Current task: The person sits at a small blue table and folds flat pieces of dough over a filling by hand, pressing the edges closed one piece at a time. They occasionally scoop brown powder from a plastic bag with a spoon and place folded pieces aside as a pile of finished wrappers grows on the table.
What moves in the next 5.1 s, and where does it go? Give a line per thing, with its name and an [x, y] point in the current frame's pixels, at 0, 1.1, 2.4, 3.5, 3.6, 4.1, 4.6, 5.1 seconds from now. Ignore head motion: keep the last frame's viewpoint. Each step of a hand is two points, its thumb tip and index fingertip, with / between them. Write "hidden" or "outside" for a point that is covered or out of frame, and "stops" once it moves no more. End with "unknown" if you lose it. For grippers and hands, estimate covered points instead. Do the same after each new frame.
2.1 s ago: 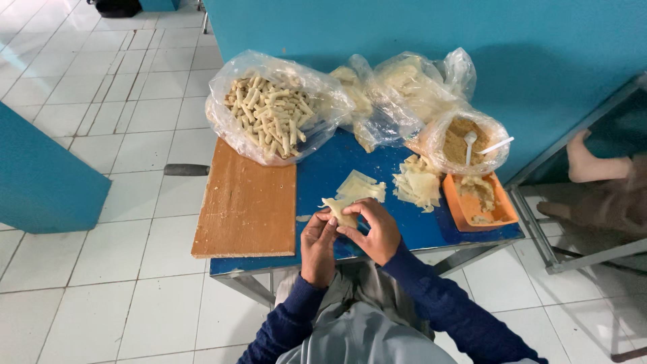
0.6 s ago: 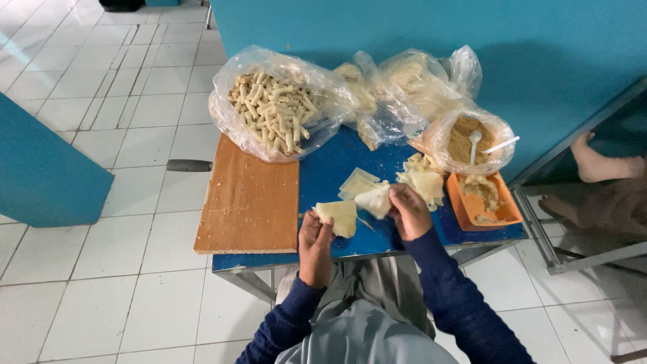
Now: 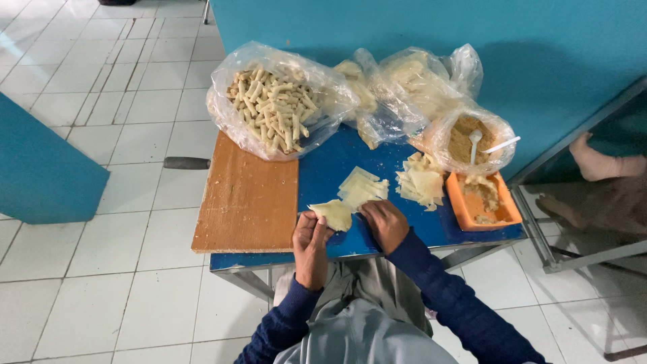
thin pale dough wrapper: [333, 214] [342, 216] [325, 215] [342, 223] [339, 224] [329, 216] [355, 229] [356, 225]
thin pale dough wrapper: hidden hidden hidden [381, 212] [393, 199] [358, 211] [355, 209] hidden
thin pale dough wrapper: hidden [350, 225] [356, 201] [360, 203] [360, 203] hidden hidden hidden
left hand: [322, 218]/[324, 217] [347, 223]/[343, 220] [316, 217]/[312, 219] [326, 221]/[325, 224] [326, 221]/[322, 223] [317, 220]/[316, 221] [339, 224]/[330, 223] [344, 220]/[340, 208]
right hand: [364, 213]/[363, 207] [357, 221]/[353, 221] [362, 211]/[362, 207] [396, 202]/[394, 202] [398, 196]/[396, 192] [360, 229]/[356, 219] [372, 224]/[375, 219] [363, 215]/[370, 204]

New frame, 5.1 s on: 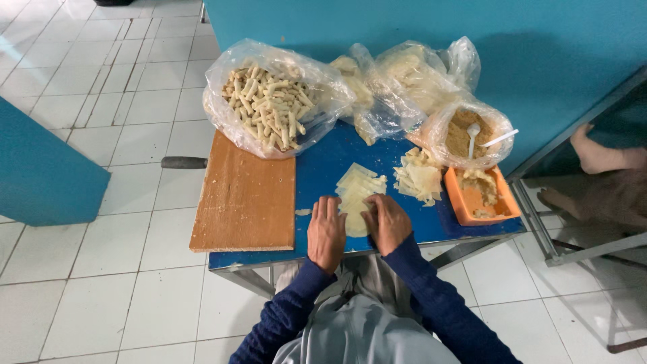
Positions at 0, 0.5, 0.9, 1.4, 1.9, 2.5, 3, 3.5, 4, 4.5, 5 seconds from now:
left hand: [343, 217]/[339, 205] [356, 238]/[357, 220] [355, 237]/[354, 219] [355, 236]/[356, 218] [352, 232]/[349, 211] [352, 232]/[350, 213] [352, 222]/[350, 213] [352, 224]/[350, 212] [352, 218]/[349, 212] [354, 206]/[348, 181] [356, 207]/[346, 185]
right hand: [363, 211]/[369, 200] [458, 185]/[460, 170] [498, 209]/[487, 197] [492, 203]/[485, 199] [403, 208]/[380, 197] [389, 206]/[370, 194] [386, 206]/[354, 197] [392, 186]/[367, 176] [386, 188]/[367, 170] [384, 193]/[352, 179] [388, 175]/[356, 164]

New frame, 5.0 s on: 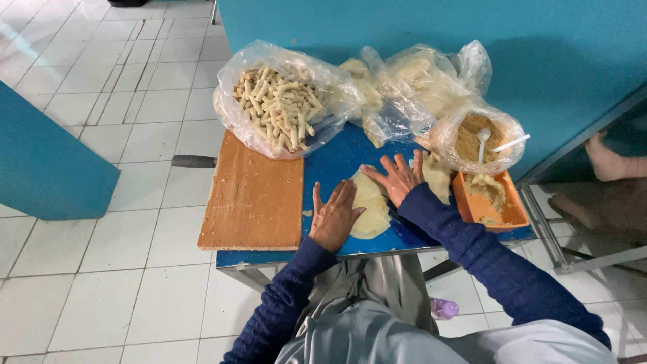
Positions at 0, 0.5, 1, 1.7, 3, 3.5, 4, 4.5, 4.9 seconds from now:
small white plastic spoon: [482, 143] [482, 143] [482, 143] [482, 143] hidden [475, 135] [476, 150] [484, 155] [482, 156]
left hand: [362, 209]/[353, 187] [359, 207]/[351, 186] [357, 206]/[350, 186] [359, 206]/[351, 186] [354, 204]/[348, 186] [353, 204]/[349, 186] stops
right hand: [394, 178]/[363, 166] [453, 217]/[462, 185] [460, 223]/[465, 210] [386, 176]/[365, 166] [475, 141]/[482, 129] [483, 136]/[480, 129] [493, 158]/[489, 153] [501, 162]/[495, 157] [506, 162]/[496, 158]

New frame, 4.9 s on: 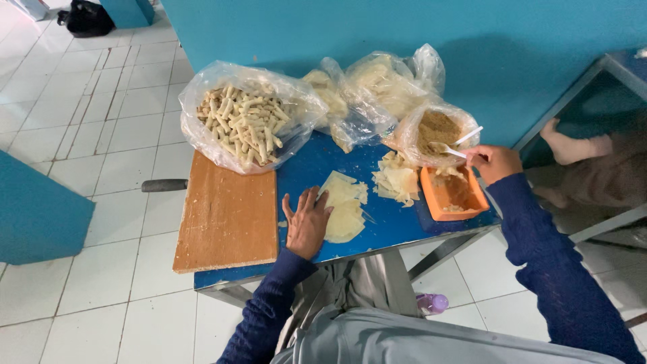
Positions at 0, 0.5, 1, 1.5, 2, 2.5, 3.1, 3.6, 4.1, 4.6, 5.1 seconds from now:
small white plastic spoon: [450, 151] [383, 194] [356, 225] [412, 188] [445, 145] stops
thin pale dough wrapper: [345, 225] [345, 225] [345, 225] [345, 225] [345, 225] [344, 228] [343, 223] [341, 225] [342, 220] [343, 217] [339, 208]
left hand: [329, 209]/[324, 194] [324, 230]/[313, 225] [324, 235]/[321, 234] [322, 232]/[320, 230] [333, 227]/[331, 222] [344, 243]/[335, 227] [337, 227]/[338, 226] [342, 232]/[339, 228] [339, 222]/[338, 219] [338, 221]/[337, 217] [346, 245]/[343, 221]
right hand: [472, 154]/[464, 150] [411, 197]/[401, 193] [379, 228]/[372, 221] [434, 201]/[429, 192] [383, 219]/[377, 215] [364, 237]/[358, 223] [354, 222]/[353, 217] [349, 227]/[350, 221] [348, 222]/[347, 217] [357, 229]/[348, 216] [359, 203]/[336, 186]

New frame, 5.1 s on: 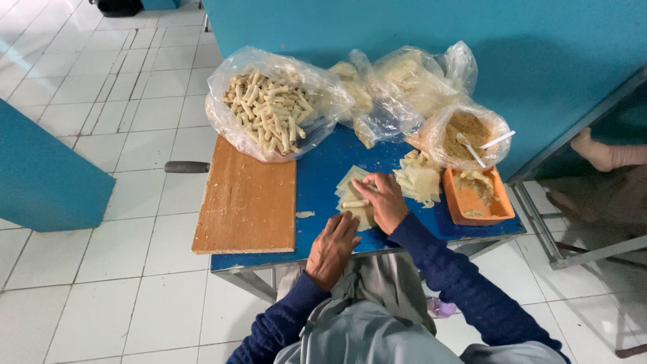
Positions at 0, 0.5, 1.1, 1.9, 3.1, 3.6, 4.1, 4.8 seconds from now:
small white plastic spoon: [469, 148] [469, 148] [469, 148] [460, 149] [371, 216] [419, 179] [470, 138] [470, 138]
thin pale dough wrapper: [355, 203] [354, 184] hidden hidden hidden hidden hidden hidden
left hand: [358, 241]/[357, 217] [362, 239]/[358, 215] [362, 242]/[362, 218] [358, 241]/[359, 218] [338, 222]/[333, 217] [339, 219]/[338, 218] [341, 215]/[339, 211] [356, 224]/[353, 215]
right hand: [375, 200]/[353, 181] [359, 181]/[351, 175] [473, 140]/[476, 139] [463, 143]/[461, 139] [394, 225]/[383, 216] [468, 144]/[475, 130] [388, 217]/[381, 213] [368, 216]/[368, 213]

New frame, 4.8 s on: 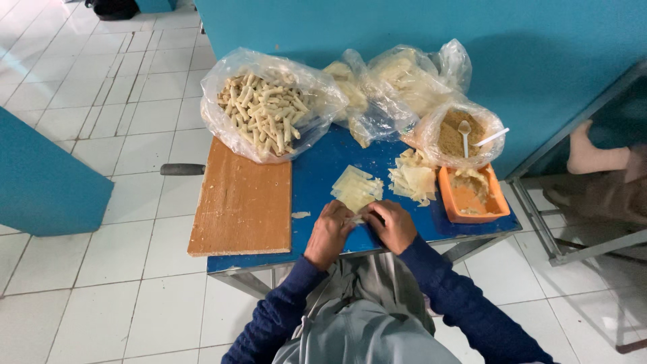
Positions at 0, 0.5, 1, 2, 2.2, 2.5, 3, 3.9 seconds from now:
small white plastic spoon: [465, 136] [465, 136] [465, 136] [465, 136] [465, 136] [465, 136] [465, 134] [458, 151]
thin pale dough wrapper: [357, 216] [353, 215] [353, 210] [350, 196] [350, 192] hidden hidden hidden
left hand: [353, 224]/[350, 214] [351, 219]/[350, 213] [350, 213]/[349, 209] [356, 235]/[355, 215] [357, 234]/[355, 215] [358, 234]/[358, 215] [349, 222]/[348, 216] [341, 219]/[337, 209]
right hand: [366, 216]/[366, 213] [360, 218]/[360, 210] [358, 211]/[357, 207] [356, 201]/[347, 191] [352, 194]/[347, 189] [332, 112]/[322, 95] [470, 127]/[475, 132] [465, 149]/[464, 149]

